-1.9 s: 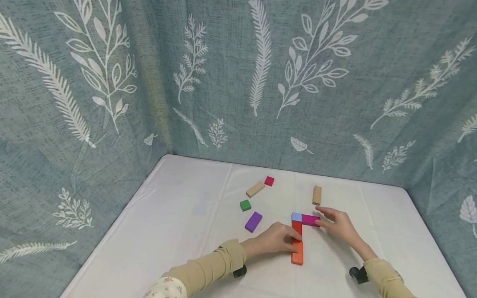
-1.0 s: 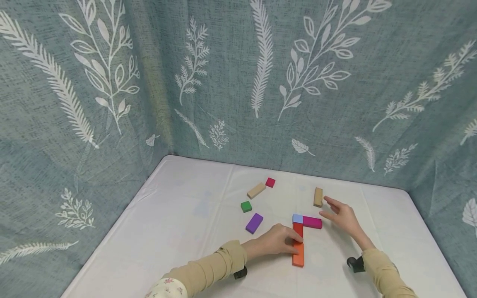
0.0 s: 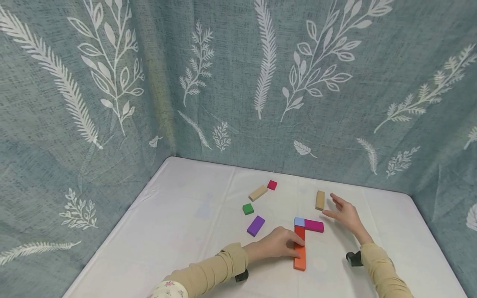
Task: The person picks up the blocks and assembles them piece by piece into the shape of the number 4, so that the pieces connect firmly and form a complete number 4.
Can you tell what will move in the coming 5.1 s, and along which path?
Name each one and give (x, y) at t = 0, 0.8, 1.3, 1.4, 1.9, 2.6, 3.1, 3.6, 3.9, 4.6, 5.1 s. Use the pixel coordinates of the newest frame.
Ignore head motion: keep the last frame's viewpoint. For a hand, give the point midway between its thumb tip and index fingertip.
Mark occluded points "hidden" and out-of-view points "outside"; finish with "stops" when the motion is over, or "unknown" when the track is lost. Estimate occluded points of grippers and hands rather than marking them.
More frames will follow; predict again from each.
natural wood rectangular block: (320, 200) (320, 200) (320, 200) (320, 199) (319, 201) (319, 195) (316, 191) (312, 187) (310, 185) (307, 188) (304, 195)
right hand: (314, 200) (311, 201) (309, 200) (310, 200) (309, 201) (310, 195) (307, 190) unknown

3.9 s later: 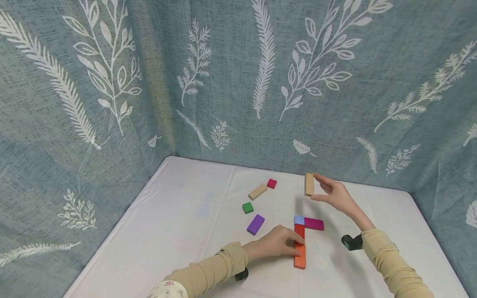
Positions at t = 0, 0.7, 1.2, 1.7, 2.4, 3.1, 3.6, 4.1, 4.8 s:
natural wood rectangular block: (309, 184) (306, 187) (303, 194) (300, 199) (299, 202) (298, 204) (299, 205) hidden hidden
right hand: (301, 184) (298, 186) (294, 193) (291, 198) (290, 201) stops

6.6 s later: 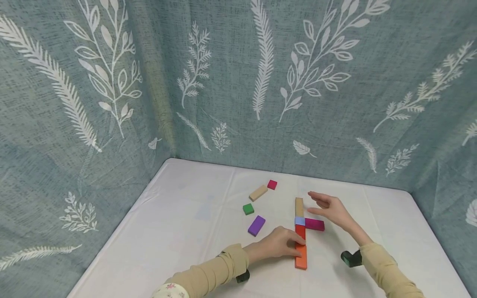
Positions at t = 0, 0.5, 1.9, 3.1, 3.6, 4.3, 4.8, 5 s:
left hand: (293, 246) (293, 246) (293, 246) (294, 246) (293, 245) (293, 232) (279, 211) (271, 205)
right hand: (297, 199) (299, 205) (294, 221) stops

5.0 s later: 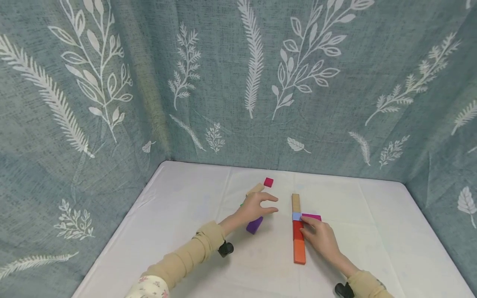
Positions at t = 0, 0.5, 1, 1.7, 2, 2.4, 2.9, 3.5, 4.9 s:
purple rectangular block: (254, 224) (254, 224) (254, 224) (257, 222) (258, 222) (258, 222) (257, 222) (259, 208) (268, 190)
left hand: (267, 203) (253, 194) (248, 208) (248, 221) (249, 221) (249, 221) (248, 219) (249, 206) (257, 190)

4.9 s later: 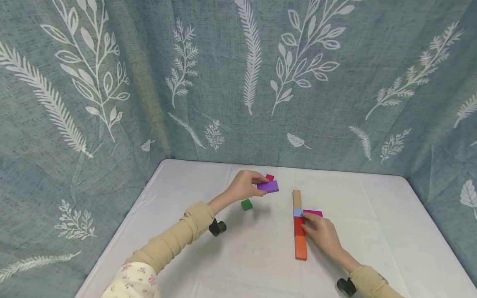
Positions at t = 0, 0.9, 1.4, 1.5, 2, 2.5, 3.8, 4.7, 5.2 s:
purple rectangular block: (268, 187) (283, 196) (283, 204) (283, 206) (283, 209) stops
left hand: (257, 187) (272, 195) (273, 203) (273, 204) (273, 207) (273, 209) (274, 210) (276, 202) (272, 197)

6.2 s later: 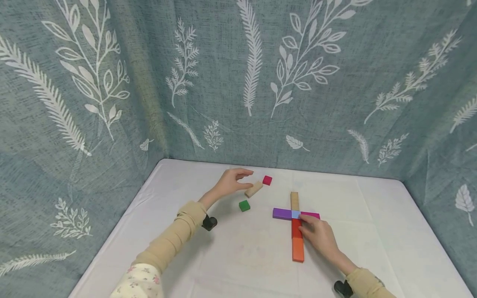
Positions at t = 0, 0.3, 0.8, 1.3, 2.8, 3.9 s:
small green square block: (244, 205) (244, 205) (244, 205) (245, 205) (250, 205) (254, 192)
left hand: (243, 178) (239, 178) (237, 196) (236, 203) (241, 204) (246, 190)

